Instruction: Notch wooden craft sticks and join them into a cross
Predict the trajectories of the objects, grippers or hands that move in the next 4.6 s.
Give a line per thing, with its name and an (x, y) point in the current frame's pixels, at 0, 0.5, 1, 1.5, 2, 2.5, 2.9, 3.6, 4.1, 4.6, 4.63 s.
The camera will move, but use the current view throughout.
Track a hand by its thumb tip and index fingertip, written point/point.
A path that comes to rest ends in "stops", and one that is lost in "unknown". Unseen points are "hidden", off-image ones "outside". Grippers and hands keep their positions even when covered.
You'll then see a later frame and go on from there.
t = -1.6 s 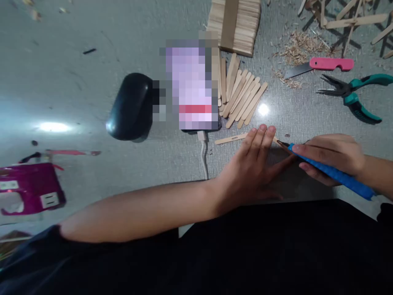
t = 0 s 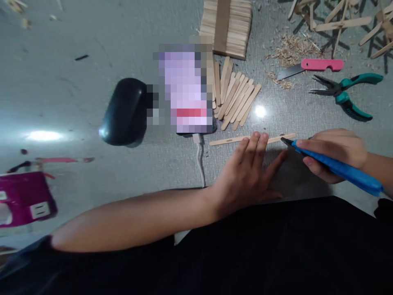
blue utility knife: (333, 166) (337, 163) (334, 162) (332, 160) (333, 160) (335, 157) (336, 157) (333, 165) (333, 158) (331, 161) (332, 161)
wooden craft stick: (275, 139) (278, 145) (276, 147) (276, 147) (276, 147) (276, 145) stops
left hand: (278, 193)/(287, 149) (279, 169)/(282, 146) (274, 164)/(285, 125) (275, 163)/(283, 123) (275, 164)/(284, 123) (275, 163)/(284, 124) (275, 164)/(283, 126) (276, 169)/(279, 123) (277, 178)/(284, 147) (271, 189)/(291, 149) (271, 190)/(292, 150)

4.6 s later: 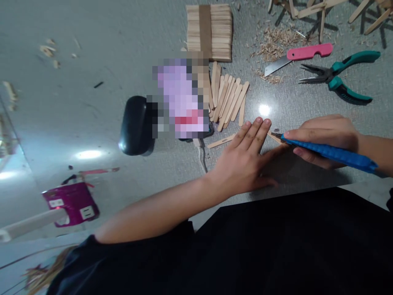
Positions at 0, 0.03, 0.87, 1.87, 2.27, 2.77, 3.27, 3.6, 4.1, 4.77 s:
blue utility knife: (325, 151) (326, 151) hidden (326, 161) (329, 160) (331, 149) (329, 140) (330, 132) stops
left hand: (274, 184)/(288, 143) (274, 185)/(289, 143) (276, 189)/(289, 142) (275, 187)/(284, 142) (275, 187)/(288, 138) (280, 183)/(275, 144) (279, 180)/(275, 145) (281, 178)/(274, 141) (280, 175)/(272, 141) (281, 174)/(272, 142)

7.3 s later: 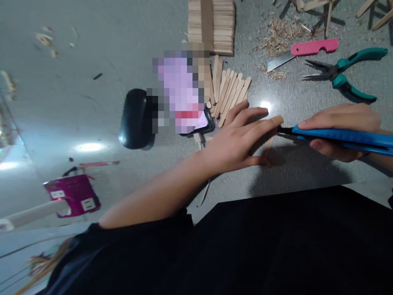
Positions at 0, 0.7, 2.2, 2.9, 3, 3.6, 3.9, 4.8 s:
blue utility knife: (341, 136) (360, 103) (308, 121) (298, 122) (298, 122) (296, 125) (296, 128) (294, 129)
wooden craft stick: (270, 142) (273, 154) (264, 118) (261, 116) (262, 118) (262, 122) (264, 125) (265, 127)
left hand: (272, 168)/(280, 119) (269, 160)/(286, 129) (271, 127)/(269, 137) (268, 129)/(272, 148) (268, 130)/(273, 148) (271, 132)/(273, 153) (275, 137)/(276, 155) (282, 137)/(272, 157)
right hand: (308, 148)/(291, 140) (313, 118)/(325, 82) (302, 126)/(289, 110) (292, 136)/(285, 111) (292, 136)/(285, 111) (293, 138)/(283, 112) (295, 139)/(281, 115) (290, 141)/(280, 121)

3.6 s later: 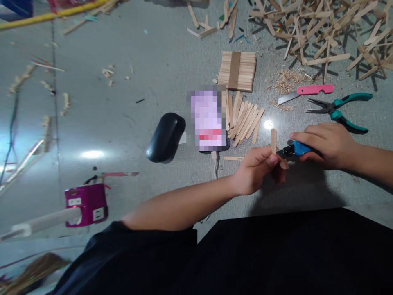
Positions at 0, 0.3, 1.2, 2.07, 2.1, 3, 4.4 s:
left hand: (282, 154)/(281, 172) (285, 159)/(284, 174) (290, 159)/(280, 176) (280, 148)/(278, 166) (280, 148)/(278, 166) (280, 151)/(279, 168) (285, 151)/(279, 169)
right hand: (298, 159)/(290, 136) (301, 160)/(288, 138) (296, 162)/(287, 144) (300, 151)/(292, 133) (301, 151)/(293, 132) (301, 159)/(291, 138) (301, 159)/(291, 139)

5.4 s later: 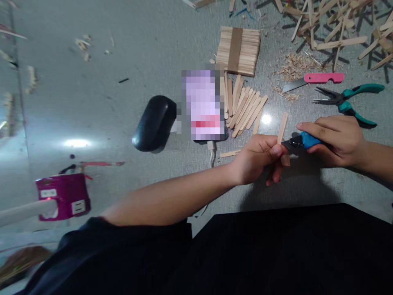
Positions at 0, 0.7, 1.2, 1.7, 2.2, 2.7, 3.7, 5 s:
wooden craft stick: (281, 135) (282, 139) (282, 143) (279, 135) (277, 129) (282, 137) (284, 137) (283, 146)
left hand: (293, 145)/(283, 164) (294, 151)/(283, 171) (302, 158)/(283, 172) (291, 144)/(282, 164) (287, 139)/(280, 160) (296, 148)/(282, 167) (299, 151)/(284, 168) (305, 162)/(284, 175)
right hand: (306, 152)/(294, 128) (307, 154)/(293, 133) (304, 155)/(291, 138) (300, 151)/(292, 128) (300, 145)/(295, 122) (306, 152)/(293, 130) (308, 156)/(293, 135) (307, 162)/(292, 146)

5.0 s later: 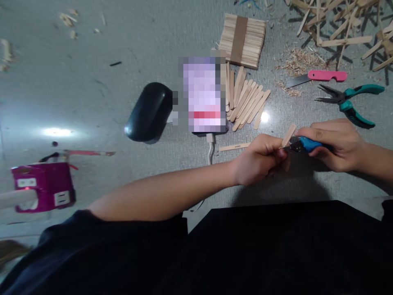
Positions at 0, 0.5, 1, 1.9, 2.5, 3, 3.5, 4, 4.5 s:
blue utility knife: (308, 144) (307, 138) (307, 136) (311, 141) (307, 135) (304, 131) (309, 130) (309, 133) (312, 133)
wooden craft stick: (286, 141) (284, 131) (281, 126) (287, 136) (281, 126) (279, 121) (280, 122) (283, 126) (287, 128)
left hand: (307, 157)/(284, 171) (301, 145)/(284, 163) (299, 140)/(283, 159) (305, 148)/(283, 168) (302, 137)/(282, 158) (296, 133)/(277, 154) (297, 133)/(276, 156) (301, 138)/(283, 159) (305, 146)/(284, 162)
right hand: (307, 158)/(293, 143) (303, 150)/(292, 125) (302, 146)/(294, 122) (308, 152)/(294, 138) (301, 148)/(290, 126) (295, 144)/(293, 118) (299, 145)/(297, 117) (304, 144)/(295, 123) (310, 142)/(301, 132)

